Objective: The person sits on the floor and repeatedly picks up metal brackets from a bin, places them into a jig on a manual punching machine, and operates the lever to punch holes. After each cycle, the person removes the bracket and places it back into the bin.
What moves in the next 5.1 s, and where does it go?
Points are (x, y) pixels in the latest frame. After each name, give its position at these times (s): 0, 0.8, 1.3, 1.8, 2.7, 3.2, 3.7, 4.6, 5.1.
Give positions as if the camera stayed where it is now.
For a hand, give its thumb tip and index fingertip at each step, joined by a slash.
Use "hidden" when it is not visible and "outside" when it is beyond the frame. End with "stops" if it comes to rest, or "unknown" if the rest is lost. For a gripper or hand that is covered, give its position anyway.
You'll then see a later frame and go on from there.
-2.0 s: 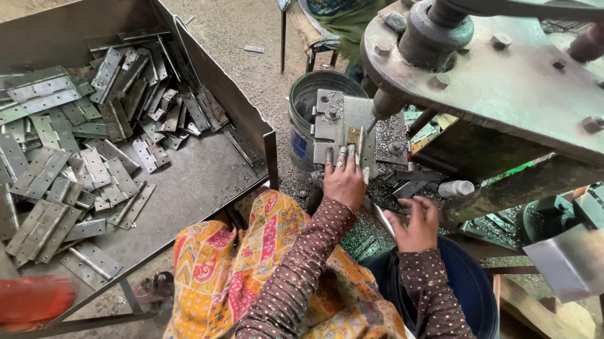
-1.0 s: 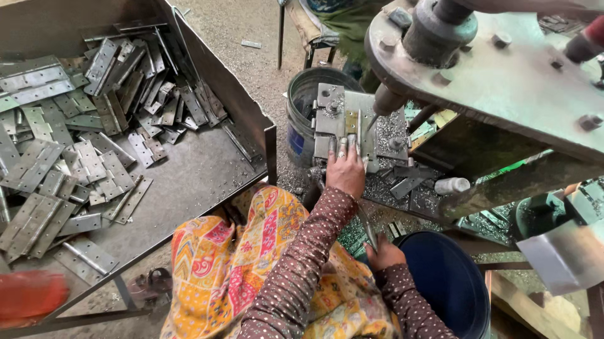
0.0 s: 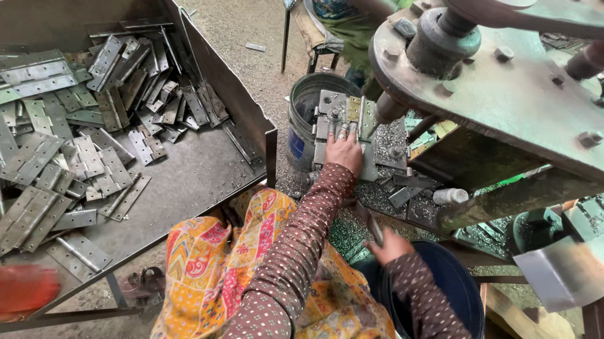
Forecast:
steel hinge with brass-coloured patch: (361, 117) (361, 117) (361, 117) (361, 117) (361, 117) (364, 114) (366, 102) hidden hidden
steel hinge with holes: hidden hidden hidden (130, 167) (356, 160) (363, 154) (365, 141) (366, 130) (366, 121)
metal machine lever: (372, 224) (372, 204) (372, 201) (372, 199) (375, 220) (365, 238) (378, 221) (365, 235) (363, 238)
left hand: (358, 154)/(355, 148) (222, 181)/(215, 176) (129, 173)/(108, 166) (158, 186)/(149, 177) (368, 178)/(355, 158) (364, 170)/(360, 153) (363, 159)/(359, 146) (361, 163)/(358, 156) (359, 149)/(356, 146)
right hand: (366, 246)/(382, 241) (372, 228)/(389, 209) unknown

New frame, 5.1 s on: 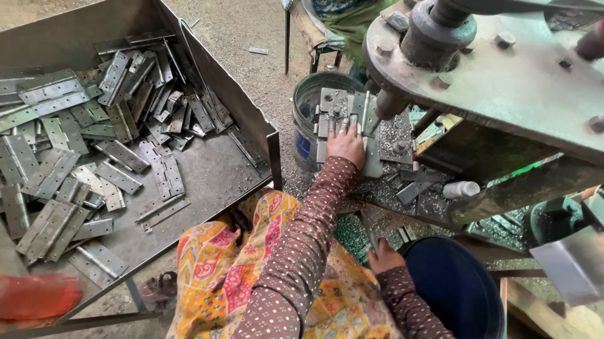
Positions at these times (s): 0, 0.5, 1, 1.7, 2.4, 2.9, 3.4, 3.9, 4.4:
steel hinge with holes: (364, 114) (369, 161) (370, 145) (362, 150) (364, 136) (364, 135) (365, 127) (366, 126) (367, 111)
metal machine lever: (369, 234) (384, 222) (386, 224) (377, 221) (380, 227) (384, 212) (381, 212) (379, 225) (380, 223)
left hand: (358, 144)/(356, 140) (367, 191)/(364, 178) (387, 155)/(382, 149) (365, 176)/(358, 164) (364, 158)/(360, 150) (363, 164)/(360, 158) (362, 158)/(361, 150) (363, 161)/(362, 156) (365, 148)/(361, 151)
right hand: (366, 250)/(380, 243) (392, 215)/(409, 204) (397, 216)/(416, 207) (381, 231)/(399, 219) (375, 243)/(392, 235) (379, 234)/(396, 229) (376, 233)/(397, 226) (375, 242)/(393, 237) (373, 245)/(390, 243)

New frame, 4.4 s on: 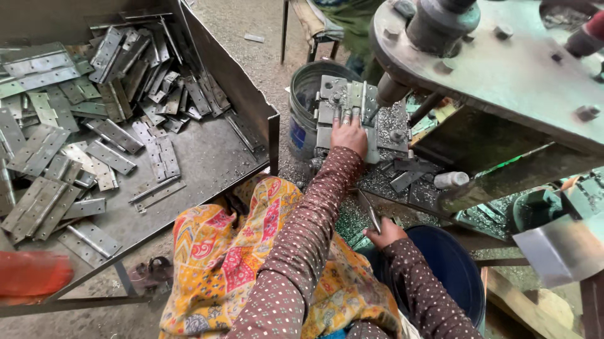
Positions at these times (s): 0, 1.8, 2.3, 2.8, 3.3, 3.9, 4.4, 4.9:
steel hinge with holes: (362, 104) (364, 103) (364, 103) (361, 101) (361, 97) (364, 86) hidden hidden
steel hinge with holes: (162, 157) (143, 155) (305, 119) (364, 139) (364, 135) (366, 121) (366, 112) (366, 105)
metal machine lever: (371, 213) hidden (377, 195) (377, 205) (368, 219) (369, 218) (366, 218) (372, 210)
left hand: (360, 137)/(356, 140) (166, 164)/(157, 158) (304, 135)/(298, 124) (365, 156)/(360, 144) (363, 157)/(358, 147) (363, 150)/(358, 144) (363, 140)/(361, 134) (360, 133)/(356, 132)

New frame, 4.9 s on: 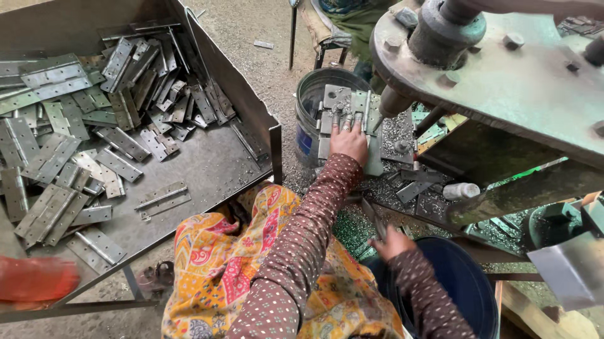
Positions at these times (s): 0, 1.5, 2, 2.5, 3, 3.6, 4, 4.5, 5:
steel hinge with holes: (366, 113) (343, 141) (368, 149) (366, 140) (362, 133) (367, 119) (364, 109) (378, 107) (367, 107)
long steel hinge with holes: (162, 201) (162, 201) (162, 201) (162, 201) (162, 201) (162, 201) (162, 201) (162, 201) (153, 212)
metal machine lever: (376, 219) (383, 212) (385, 213) (370, 228) (369, 232) (371, 227) (380, 211) (386, 217) (384, 200)
left hand: (361, 141)/(358, 139) (345, 157)/(337, 144) (368, 169)/(360, 155) (362, 168)/(357, 154) (361, 155)/(356, 150) (366, 150)/(362, 146) (363, 141)/(358, 140) (369, 150)/(364, 146) (176, 190)/(173, 187)
right hand: (370, 240)/(387, 236) (392, 210)/(402, 206) (392, 212)/(402, 207) (364, 244)/(379, 235) (365, 247)/(379, 240) (368, 243)/(383, 238) (374, 231)/(392, 229) (384, 233)/(399, 231) (396, 201)/(407, 198)

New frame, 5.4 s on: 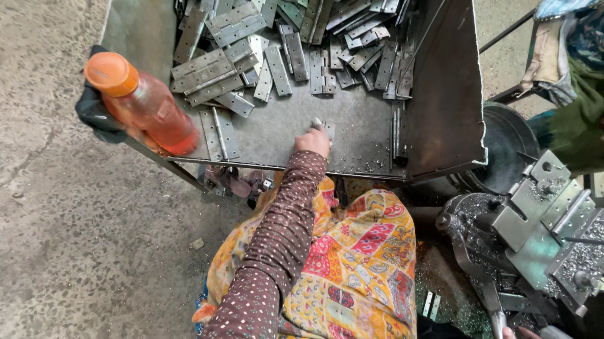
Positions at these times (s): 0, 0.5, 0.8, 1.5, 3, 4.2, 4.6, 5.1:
long steel hinge with holes: (322, 135) (327, 123) (330, 137) (558, 251) outside outside outside outside
metal machine lever: (489, 299) (496, 301) (493, 302) (503, 316) (498, 326) (475, 311) (457, 315) (458, 310)
left hand: (317, 134)/(312, 126) (333, 117)/(334, 108) (334, 127)/(332, 119) (494, 196)/(485, 182) (534, 277)/(535, 263) (536, 261)/(536, 250) (534, 271)/(529, 261) (545, 262)/(540, 250)
right hand: (498, 308)/(510, 316) (502, 307)/(515, 314) (508, 317)/(522, 324) (506, 334)/(519, 334) (492, 337)/outside (458, 323)/(473, 331) (444, 325)/(462, 332) (439, 324)/(455, 329)

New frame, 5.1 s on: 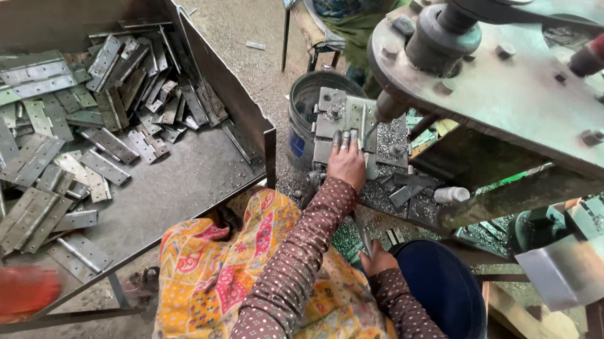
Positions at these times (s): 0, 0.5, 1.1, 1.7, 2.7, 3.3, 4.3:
long steel hinge with holes: (362, 127) (360, 117) (365, 174) (341, 144) (357, 159) (359, 140) (360, 118)
metal machine lever: (363, 234) (361, 237) (381, 226) (377, 229) (361, 239) (364, 233) (367, 229)
left hand: (358, 161)/(353, 157) (356, 145)/(352, 144) (362, 201)/(360, 183) (357, 162)/(355, 152) (355, 178)/(352, 170) (358, 163)/(353, 157) (357, 150)/(353, 148)
right hand: (359, 255)/(374, 248) (356, 252)/(371, 248) (387, 218)/(404, 210) (386, 220)/(402, 213) (356, 259)/(373, 243) (358, 256)/(374, 244) (361, 248)/(378, 245)

